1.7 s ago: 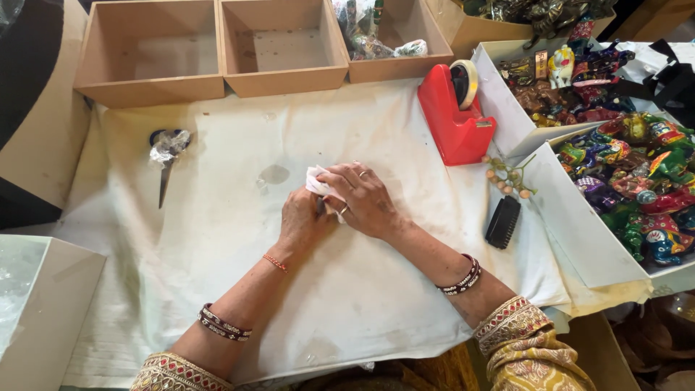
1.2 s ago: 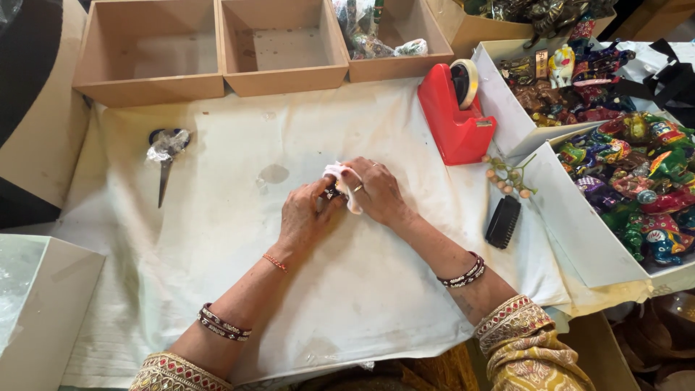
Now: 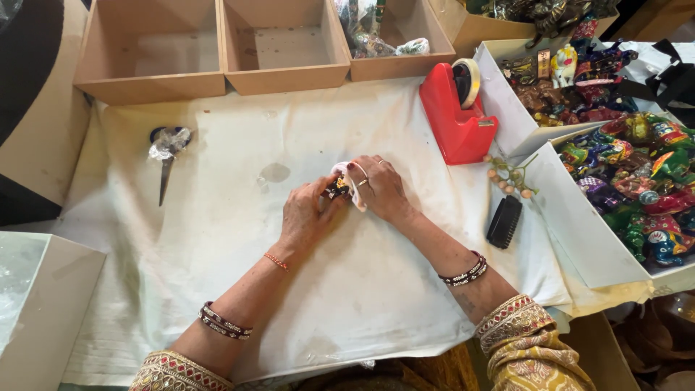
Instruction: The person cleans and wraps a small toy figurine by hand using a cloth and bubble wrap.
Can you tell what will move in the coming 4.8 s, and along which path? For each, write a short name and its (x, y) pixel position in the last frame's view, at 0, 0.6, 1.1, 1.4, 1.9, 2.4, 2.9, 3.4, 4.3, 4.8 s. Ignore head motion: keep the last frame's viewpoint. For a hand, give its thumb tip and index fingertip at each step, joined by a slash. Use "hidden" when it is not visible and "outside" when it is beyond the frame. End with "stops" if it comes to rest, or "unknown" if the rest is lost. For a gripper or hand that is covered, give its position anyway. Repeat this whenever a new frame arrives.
small black and orange figurine: (338, 187) (324, 201) (339, 185) (342, 182) (347, 186) (352, 190) (344, 188) (336, 186) (337, 179) (340, 185)
pale pink cloth: (350, 180) (323, 182) (351, 177) (360, 166) (338, 185) (356, 170) (325, 179) (341, 178) (353, 154) (342, 172)
left hand: (342, 201)/(336, 179) (333, 202)/(330, 194) (341, 199)/(335, 178) (340, 190)/(337, 176) (340, 195)/(335, 203) (350, 197)/(349, 183) (334, 197)/(336, 201) (338, 189)/(342, 192) (338, 185)/(340, 171) (340, 190)/(341, 175)
right hand: (350, 165)/(345, 170) (334, 186)/(334, 170) (353, 162)/(351, 169) (364, 160)/(366, 162) (338, 179)/(343, 177) (366, 151)/(356, 167) (328, 194)/(329, 174) (349, 166)/(348, 170) (357, 162)/(363, 147) (350, 165)/(351, 169)

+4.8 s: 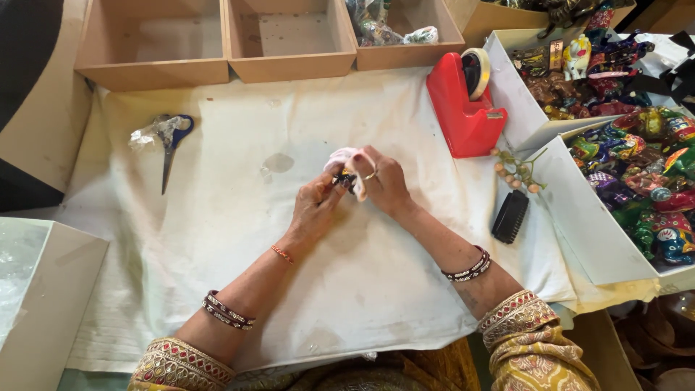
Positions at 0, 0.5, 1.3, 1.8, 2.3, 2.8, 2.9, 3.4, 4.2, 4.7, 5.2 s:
small black and orange figurine: (345, 178) (323, 170) (340, 165) (340, 169) (348, 182) (356, 196) (361, 198) (351, 179) (342, 181) (332, 170) (335, 172)
pale pink cloth: (347, 164) (332, 148) (349, 153) (366, 151) (332, 177) (358, 168) (360, 169) (379, 143) (352, 154) (341, 160) (336, 154)
left hand: (345, 183)/(346, 168) (328, 169)/(325, 155) (339, 176)/(331, 150) (344, 181)/(327, 164) (346, 198)/(335, 187) (359, 208)/(352, 186) (358, 210)/(358, 187) (354, 192)/(346, 170) (351, 190)/(340, 171) (349, 184)/(324, 166) (334, 183)/(320, 161)
right hand: (356, 157)/(356, 161) (341, 177)/(349, 143) (348, 169)/(354, 144) (364, 155)/(374, 147) (335, 182)/(340, 164) (358, 158)/(368, 167) (359, 160)/(367, 166) (387, 138)/(389, 142) (359, 157)/(362, 152) (344, 175)/(346, 157) (348, 184)/(344, 154)

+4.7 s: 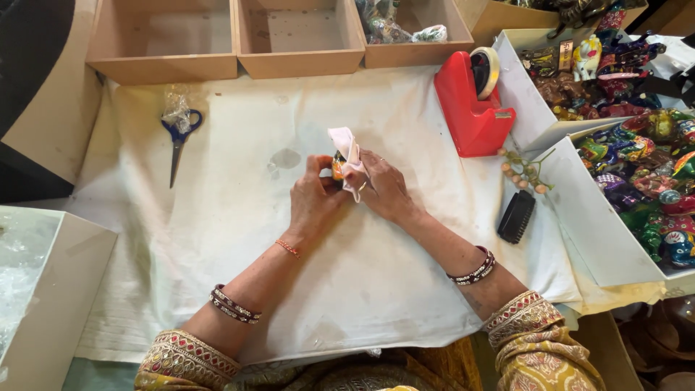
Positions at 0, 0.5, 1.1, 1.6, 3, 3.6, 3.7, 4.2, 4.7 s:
pale pink cloth: (349, 157) (343, 152) (359, 145) (351, 145) (432, 136) stops
left hand: (356, 182)/(330, 163) (340, 181)/(327, 158) (347, 176)/(338, 166) (350, 181)/(345, 173) (339, 171)/(326, 149) (350, 192)/(349, 186) (352, 194)/(350, 191) (360, 200)/(358, 187) (325, 161)/(313, 139)
right hand: (351, 173)/(353, 155) (354, 182)/(351, 152) (370, 158)/(371, 142) (362, 157)/(368, 157) (360, 164)/(365, 138) (330, 231)/(331, 215) (332, 232)/(334, 217) (340, 216)/(335, 208) (382, 152)/(384, 138)

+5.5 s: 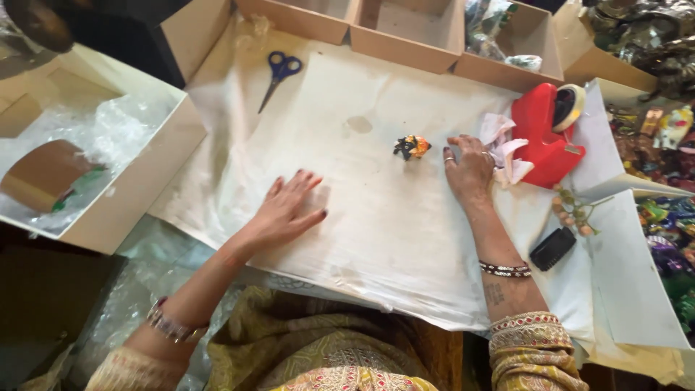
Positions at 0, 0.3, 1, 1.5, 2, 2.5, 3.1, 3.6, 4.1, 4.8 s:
bubble wrap piece: hidden hidden hidden hidden (225, 321) (321, 141) (368, 153) (367, 155) (366, 148) (437, 127)
bubble wrap piece: hidden hidden hidden hidden (225, 364) (320, 201) (359, 191) (345, 189) (351, 189) (334, 200)
left hand: (324, 214)/(318, 177) (226, 256)/(218, 230) (196, 304)/(191, 291) (198, 310)/(189, 303) (193, 328)/(205, 296) (285, 166)/(280, 168) (345, 169)/(329, 128) (326, 182)/(314, 178) (336, 171)/(329, 168) (324, 208)/(327, 195)
right hand: (447, 151)/(451, 141) (446, 149)/(450, 138) (444, 147)/(448, 138) (444, 147)/(447, 137) (444, 148)/(449, 138) (464, 136)/(474, 131) (388, 178)/(387, 162) (398, 187)/(381, 173) (372, 211)/(384, 164) (436, 151)/(437, 147)

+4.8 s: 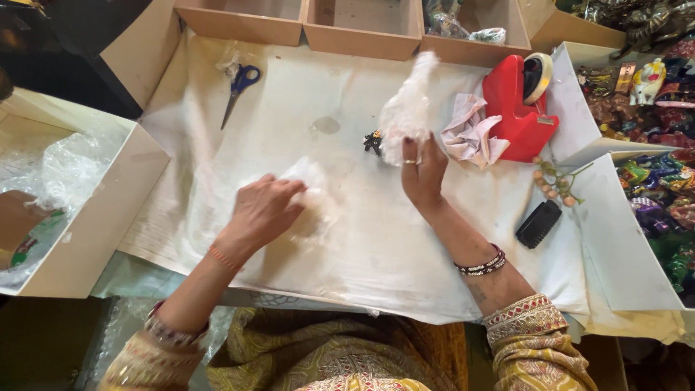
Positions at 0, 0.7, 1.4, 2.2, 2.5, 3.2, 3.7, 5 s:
small black and orange figurine: (376, 141) (376, 141) (376, 141) (376, 141) (376, 141) (428, 130) (441, 126) (441, 126)
bubble wrap piece: (407, 114) (393, 112) (392, 112) (386, 114) (370, 128) (366, 137) (373, 150) (374, 155)
bubble wrap piece: (309, 198) (158, 346) hidden hidden hidden hidden hidden hidden
left hand: (300, 207)/(302, 193) (157, 338)/(148, 323) (208, 318)/(195, 307) (359, 144)/(358, 118) (367, 130)/(370, 121) (351, 135)/(352, 134) (359, 149)/(365, 127) (362, 158)/(373, 130)
right hand: (408, 138)/(409, 135) (404, 138)/(413, 127) (403, 137)/(413, 125) (404, 142)/(411, 131) (398, 153)/(394, 132) (417, 140)/(433, 119) (394, 144)/(399, 123) (387, 152)/(391, 145)

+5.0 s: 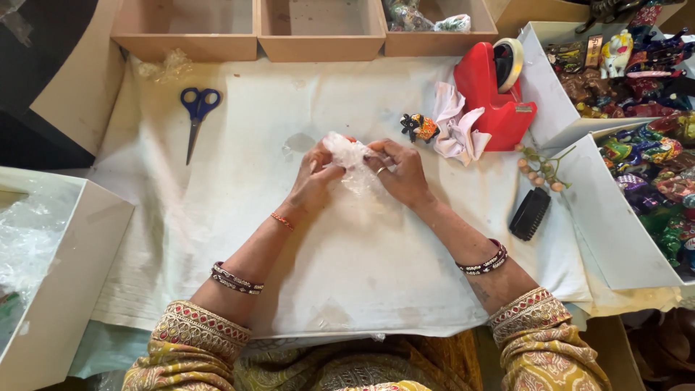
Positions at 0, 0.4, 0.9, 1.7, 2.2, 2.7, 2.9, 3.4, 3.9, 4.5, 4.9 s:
bubble wrap piece: (354, 163) (366, 177) (355, 164) (371, 161) (369, 155) (365, 147) (365, 153) (364, 160) (367, 165) (328, 115) (330, 135)
left hand: (342, 169)/(350, 138) (350, 169)/(361, 148) (338, 153)/(338, 149) (359, 169)/(354, 168) (360, 168)/(356, 164) (361, 169)/(358, 159) (352, 157)/(346, 155) (357, 166)/(353, 153) (357, 161)/(348, 163) (337, 146)/(337, 144) (353, 163)/(364, 141)
right hand: (367, 158)/(370, 150) (376, 154)/(372, 149) (365, 160)/(363, 146) (388, 154)/(377, 144) (386, 148)/(380, 136) (374, 153)/(373, 147) (382, 146)/(376, 142) (377, 156)/(377, 147) (379, 152)/(376, 151) (353, 176)/(357, 153) (366, 161)/(371, 149)

